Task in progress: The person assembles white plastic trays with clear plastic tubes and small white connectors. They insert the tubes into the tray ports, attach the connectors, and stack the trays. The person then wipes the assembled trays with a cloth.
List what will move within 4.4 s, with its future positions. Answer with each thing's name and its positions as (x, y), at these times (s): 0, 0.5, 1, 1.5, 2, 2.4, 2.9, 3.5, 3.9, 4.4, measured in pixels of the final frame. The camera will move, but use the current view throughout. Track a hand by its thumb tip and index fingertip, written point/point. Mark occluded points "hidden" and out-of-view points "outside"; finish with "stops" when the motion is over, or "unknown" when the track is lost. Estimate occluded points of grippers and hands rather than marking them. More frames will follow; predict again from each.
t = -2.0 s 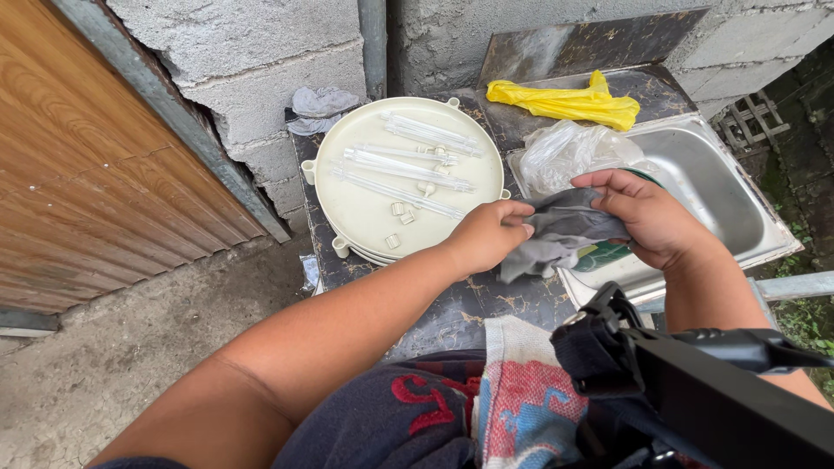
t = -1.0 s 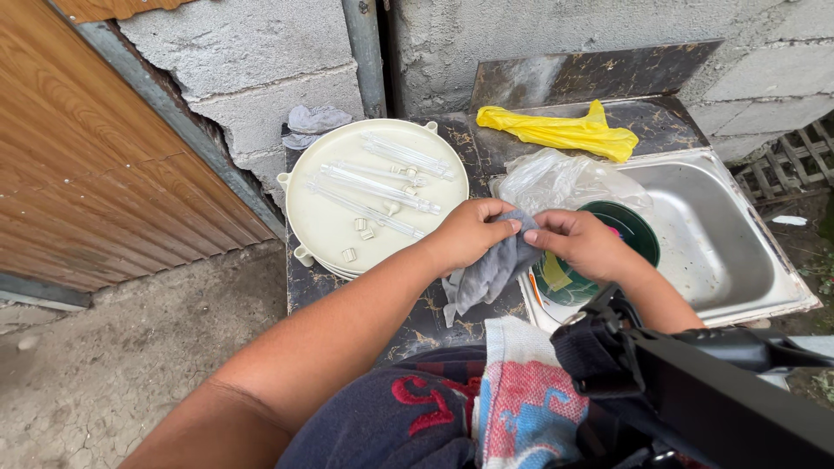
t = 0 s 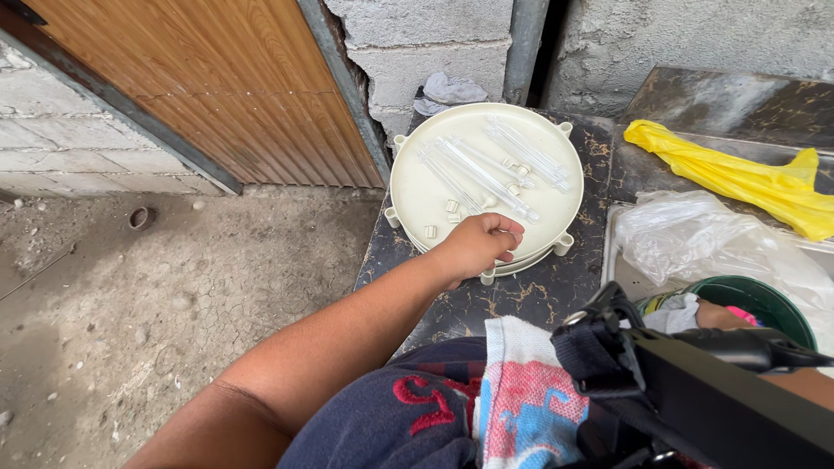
gray cleaning cloth: (672, 314) (699, 314) (721, 326) (710, 300) (672, 252) (672, 323) (683, 352) (644, 334) (661, 328) (674, 335)
left hand: (519, 239)/(521, 236) (532, 238)/(541, 233) (548, 243)/(557, 237) (542, 241)/(552, 234) (661, 300)/(659, 228) (699, 341)/(672, 345) (711, 364)/(687, 377) (634, 353)/(660, 321) (624, 365)/(626, 351) (626, 358)/(626, 357)
right hand: (682, 294)/(682, 292) (732, 325)/(725, 325) (759, 317)/(741, 314) (774, 272)/(747, 267) (720, 222)/(692, 204) (746, 270)/(738, 262) outside/(792, 316) (708, 319)/(698, 315) (696, 314)/(682, 316) (724, 315)/(700, 317)

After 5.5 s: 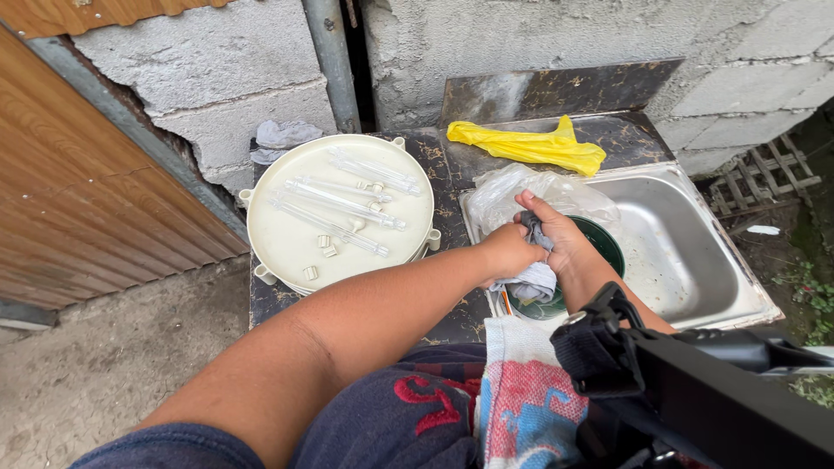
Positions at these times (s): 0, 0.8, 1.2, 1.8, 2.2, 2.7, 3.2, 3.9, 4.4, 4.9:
gray cleaning cloth: (533, 263) (524, 273) (527, 258) (530, 257) (506, 265) (576, 218) (553, 253) (558, 226) (565, 195) (566, 223)
left hand: (546, 255)/(534, 243) (538, 274)/(526, 273) (531, 257)/(519, 241) (518, 266)/(517, 266) (525, 220)/(530, 227) (508, 240)/(507, 238) (490, 262)/(488, 263) (484, 263)/(483, 266) (573, 175)/(581, 188) (558, 191)/(564, 211)
right hand: (527, 194)/(517, 202) (552, 201)/(545, 218) (576, 178)/(552, 190) (579, 199)/(566, 200) (500, 257)/(493, 248) (609, 195)/(607, 184) (538, 273)/(537, 270) (541, 252)/(555, 255) (565, 182)/(580, 173) (594, 180)/(585, 201)

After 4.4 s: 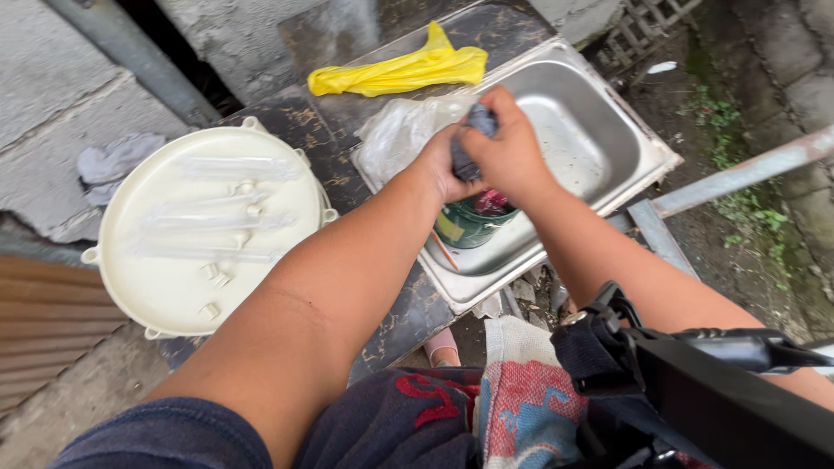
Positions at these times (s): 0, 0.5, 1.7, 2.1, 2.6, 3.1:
gray cleaning cloth: (472, 141) (486, 168) (471, 163) (491, 144) (499, 171) (499, 158)
left hand: (477, 114)/(492, 124) (470, 133)/(484, 152) (453, 151)/(460, 190) (486, 124)/(497, 140) (519, 145)/(519, 169) (519, 177)/(506, 186)
right hand: (460, 131)/(473, 116) (498, 114)/(496, 140) (478, 167)/(473, 152) (503, 121)/(500, 111) (493, 117)/(489, 117) (505, 78)/(496, 109)

